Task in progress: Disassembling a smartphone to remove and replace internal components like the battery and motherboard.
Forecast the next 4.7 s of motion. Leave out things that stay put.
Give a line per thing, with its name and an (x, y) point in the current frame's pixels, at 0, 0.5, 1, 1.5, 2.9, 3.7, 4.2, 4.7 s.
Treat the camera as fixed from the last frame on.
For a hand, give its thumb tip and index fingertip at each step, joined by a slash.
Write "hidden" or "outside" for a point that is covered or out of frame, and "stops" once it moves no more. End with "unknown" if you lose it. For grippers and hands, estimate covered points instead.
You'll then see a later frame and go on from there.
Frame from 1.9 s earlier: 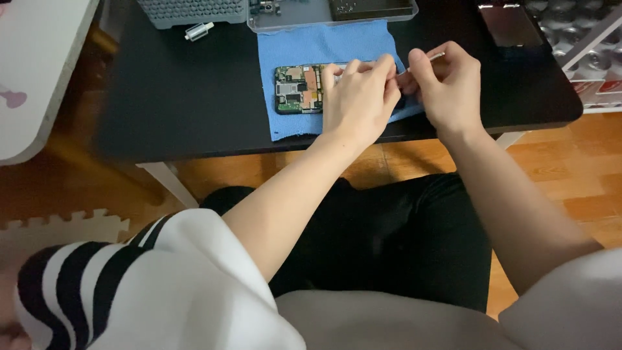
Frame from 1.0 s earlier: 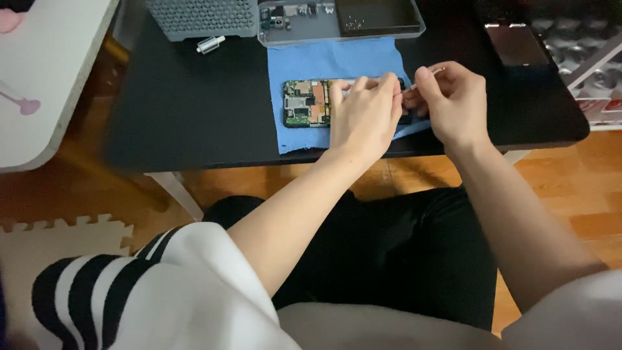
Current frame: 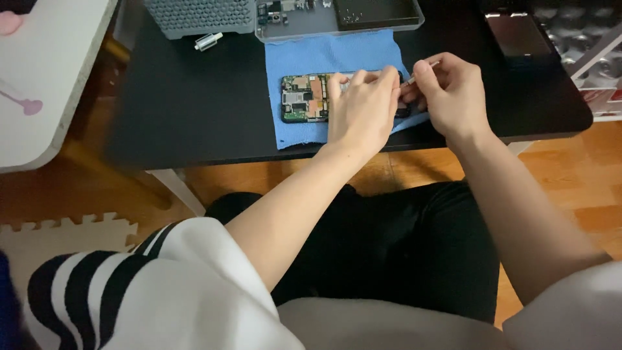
thin metal pry tool: (418, 76) (419, 75) (419, 77) (421, 76) (422, 75) (421, 76) (417, 75) (409, 65)
left hand: (396, 88)/(393, 95) (397, 88)/(393, 97) (396, 90)/(394, 96) (395, 94)/(394, 99) (392, 95)/(393, 98) (393, 94)/(392, 96) (394, 96)/(390, 84) (392, 100)/(389, 67)
right hand: (416, 62)/(410, 74) (415, 63)/(413, 77) (418, 63)/(414, 74) (420, 63)/(415, 75) (417, 60)/(415, 76) (417, 61)/(419, 80) (414, 62)/(419, 78) (406, 51)/(413, 66)

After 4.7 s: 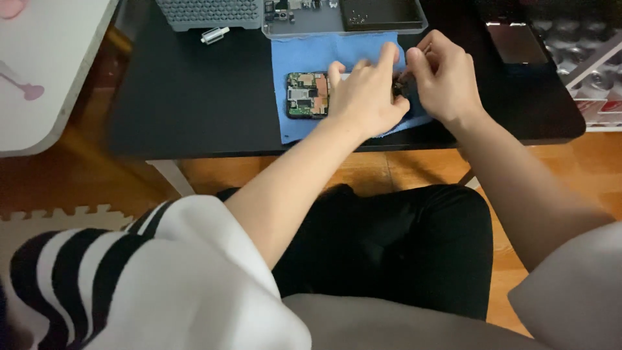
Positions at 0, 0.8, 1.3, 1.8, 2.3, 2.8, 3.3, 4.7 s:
thin metal pry tool: (414, 64) hidden hidden hidden hidden (429, 69) (428, 85) (427, 83)
left hand: (396, 98)/(394, 66) (400, 105)/(397, 65) (399, 104)/(395, 69) (403, 104)/(394, 70) (401, 105)/(394, 72) (396, 95)/(395, 95) (391, 92)/(398, 92) (393, 65)/(401, 66)
right hand: (411, 51)/(418, 66) (403, 68)/(406, 79) (400, 71)/(405, 82) (404, 70)/(408, 81) (410, 62)/(414, 75) (423, 58)/(427, 76) (422, 72)/(421, 90) (425, 68)/(421, 86)

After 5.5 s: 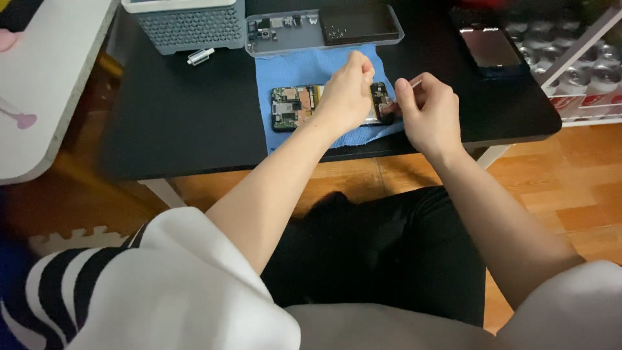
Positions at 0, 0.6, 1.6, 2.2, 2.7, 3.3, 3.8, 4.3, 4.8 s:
thin metal pry tool: (406, 93) (407, 95) (403, 98) (408, 96) (408, 97) (408, 97) (406, 95) (429, 74) (415, 73)
left hand: (363, 77)/(368, 79) (366, 90)/(378, 90) (389, 82)/(389, 85) (386, 98)/(384, 97) (398, 88)/(394, 91) (389, 83)/(397, 92) (385, 86)/(386, 89) (378, 89)/(386, 87) (380, 78)/(391, 79)
right hand: (399, 80)/(402, 96) (403, 83)/(404, 102) (389, 94)/(385, 98) (396, 95)/(387, 99) (391, 94)/(387, 89) (393, 96)/(389, 92) (394, 90)/(387, 92) (439, 54)/(407, 78) (419, 60)/(403, 70)

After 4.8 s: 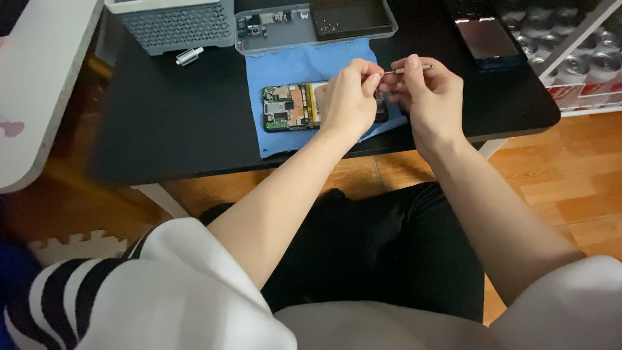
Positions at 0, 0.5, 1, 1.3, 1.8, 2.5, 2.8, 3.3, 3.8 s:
thin metal pry tool: (406, 70) (404, 70) (405, 71) (405, 73) (399, 71) (381, 69) stops
left hand: (372, 76)/(382, 77) (374, 75)/(382, 76) (378, 77)/(382, 76) (377, 81)/(366, 67) (375, 101)/(374, 64) (378, 104)/(372, 67) (378, 104)/(370, 77) stops
right hand: (410, 57)/(394, 67) (407, 58)/(392, 68) (406, 59)/(391, 73) (406, 58)/(393, 74) (391, 62)/(385, 79) (369, 70)/(369, 81) (369, 72)/(369, 83) stops

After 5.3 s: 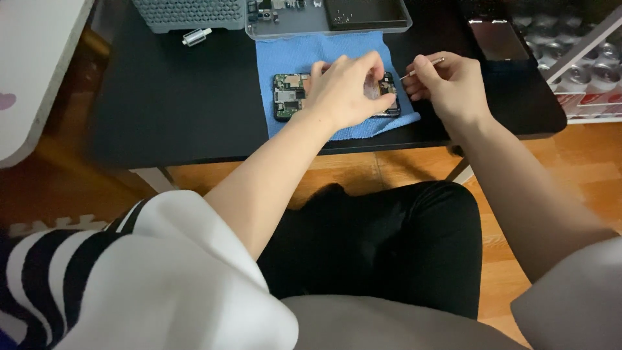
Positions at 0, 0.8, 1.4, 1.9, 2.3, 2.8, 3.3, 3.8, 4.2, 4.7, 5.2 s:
opened smartphone with exposed battery: (335, 96) (335, 96) (335, 96) (335, 96) (335, 96) (335, 96) (335, 96) (335, 96) (338, 91) (337, 73) (352, 74)
thin metal pry tool: (421, 68) (408, 79) (409, 80) (413, 79) (401, 69) hidden hidden hidden hidden hidden hidden
left hand: (395, 96)/(378, 85) (393, 96)/(378, 90) (392, 96)/(378, 83) (393, 108)/(386, 73) (393, 104)/(386, 63) (393, 97)/(382, 51) (393, 99)/(385, 46) (396, 104)/(389, 43) (328, 81)/(316, 68) (325, 62)/(314, 47) (321, 76)/(311, 67)
right hand: (415, 58)/(407, 71) (395, 77)/(393, 80) (399, 76)/(396, 80) (422, 78)/(409, 71) (387, 86)/(378, 67) (383, 86)/(381, 67) (380, 87)/(375, 61) (392, 83)/(382, 66) (395, 87)/(378, 68) (403, 70)/(389, 68) (403, 75)/(405, 65)

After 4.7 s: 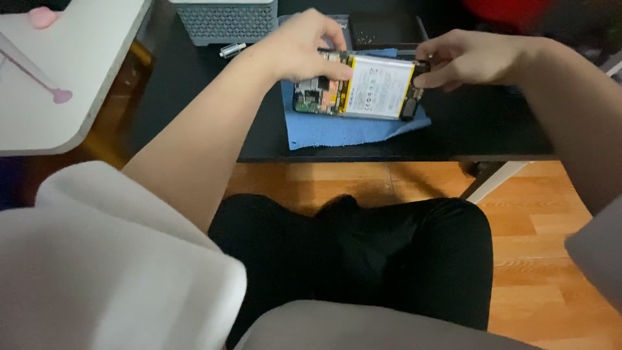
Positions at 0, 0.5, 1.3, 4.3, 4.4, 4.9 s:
opened smartphone with exposed battery: (361, 85) (374, 85) (358, 83) (347, 74) (347, 82) (343, 101)
blue cloth: (353, 100) (356, 94) (356, 111) (352, 116) stops
left hand: (350, 75)/(340, 61) (345, 86)/(337, 78) (340, 68)/(333, 71) (329, 63)/(317, 53) (329, 68)/(316, 55) (327, 89)/(324, 74)
right hand: (422, 85)/(409, 83) (422, 89)/(425, 80) (405, 60)/(399, 72) (413, 59)/(411, 55) (412, 64)/(405, 62) (400, 79)/(391, 88)

